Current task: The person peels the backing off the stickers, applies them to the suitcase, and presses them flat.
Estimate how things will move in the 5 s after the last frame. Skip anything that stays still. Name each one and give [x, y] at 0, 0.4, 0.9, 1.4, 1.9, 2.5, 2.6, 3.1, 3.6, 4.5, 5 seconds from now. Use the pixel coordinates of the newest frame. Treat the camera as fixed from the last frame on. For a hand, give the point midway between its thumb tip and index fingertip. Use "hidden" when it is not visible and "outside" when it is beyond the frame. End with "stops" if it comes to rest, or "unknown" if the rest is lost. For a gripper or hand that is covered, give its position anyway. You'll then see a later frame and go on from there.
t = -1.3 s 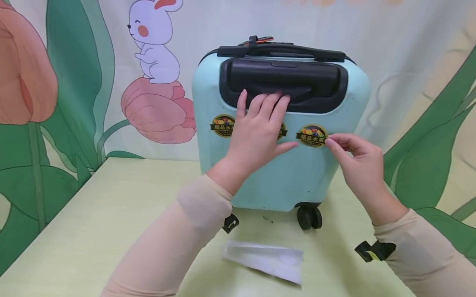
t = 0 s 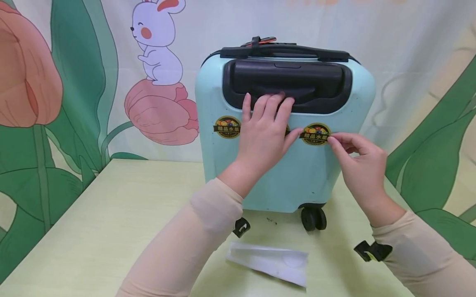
right hand: [322, 139] [322, 140] [329, 142] [286, 166] [296, 162] [294, 163] [288, 161] [307, 156] [291, 160] [294, 155] [305, 152]

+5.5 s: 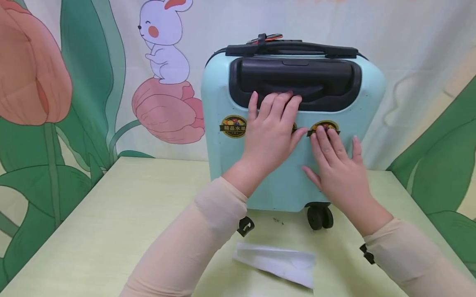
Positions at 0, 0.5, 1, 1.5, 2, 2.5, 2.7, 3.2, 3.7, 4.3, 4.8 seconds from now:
right hand: [303, 152] [316, 147] [303, 150] [310, 142] [296, 154] [313, 154] [300, 157] [295, 151] [299, 145] [301, 150] [321, 156]

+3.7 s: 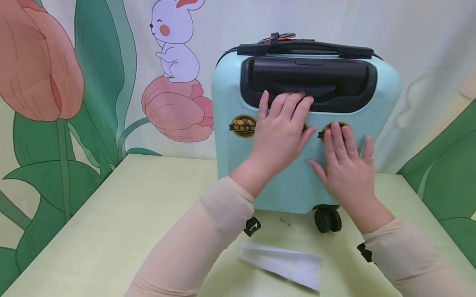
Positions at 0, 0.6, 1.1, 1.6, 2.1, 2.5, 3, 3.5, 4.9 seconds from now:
left hand: [306, 116] [307, 116] [304, 117] [301, 151] [291, 173] [281, 189] [274, 207] [268, 231] [266, 247]
right hand: [309, 146] [312, 152] [331, 158] [321, 190] [317, 200] [310, 208] [301, 223] [295, 247] [298, 246]

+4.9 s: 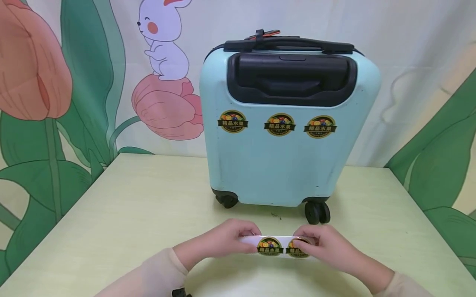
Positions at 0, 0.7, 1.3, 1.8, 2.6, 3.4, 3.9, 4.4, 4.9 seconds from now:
oval black and gold fruit sticker: [270, 247] [274, 229] [277, 223] [277, 228] [279, 224] [278, 225] [281, 229] [281, 231] [284, 225]
white sticker backing sheet: [275, 247] [272, 234] [271, 241] [270, 245] [274, 244] [270, 244] [269, 241] [271, 249] [273, 254]
left hand: [257, 240] [261, 231] [269, 227] [270, 229] [267, 228] [259, 229] [259, 228] [259, 229] [268, 219]
right hand: [288, 238] [269, 236] [270, 230] [270, 233] [275, 229] [280, 226] [285, 226] [287, 224] [288, 219]

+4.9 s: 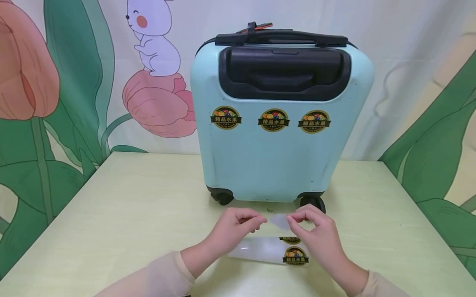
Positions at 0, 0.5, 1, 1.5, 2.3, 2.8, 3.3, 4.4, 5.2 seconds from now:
oval black and gold fruit sticker: [280, 221] [280, 221] [281, 217] [271, 207] [265, 189] [250, 170] [244, 160] [228, 148] [226, 146]
left hand: [263, 216] [273, 216] [270, 213] [258, 203] [218, 169] [203, 144] [205, 137] [206, 134] [208, 134]
right hand: [283, 215] [278, 219] [273, 218] [280, 206] [275, 190] [261, 172] [255, 163] [241, 151] [239, 149]

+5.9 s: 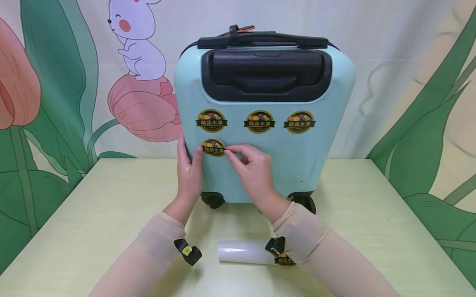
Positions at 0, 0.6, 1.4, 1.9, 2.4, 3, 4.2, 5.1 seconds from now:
left hand: [196, 136] [195, 136] [197, 135] [203, 134] [200, 135] [201, 133] [204, 129] [209, 131]
right hand: [226, 151] [226, 150] [226, 150] [227, 151] [240, 139] [261, 111] [256, 113] unknown

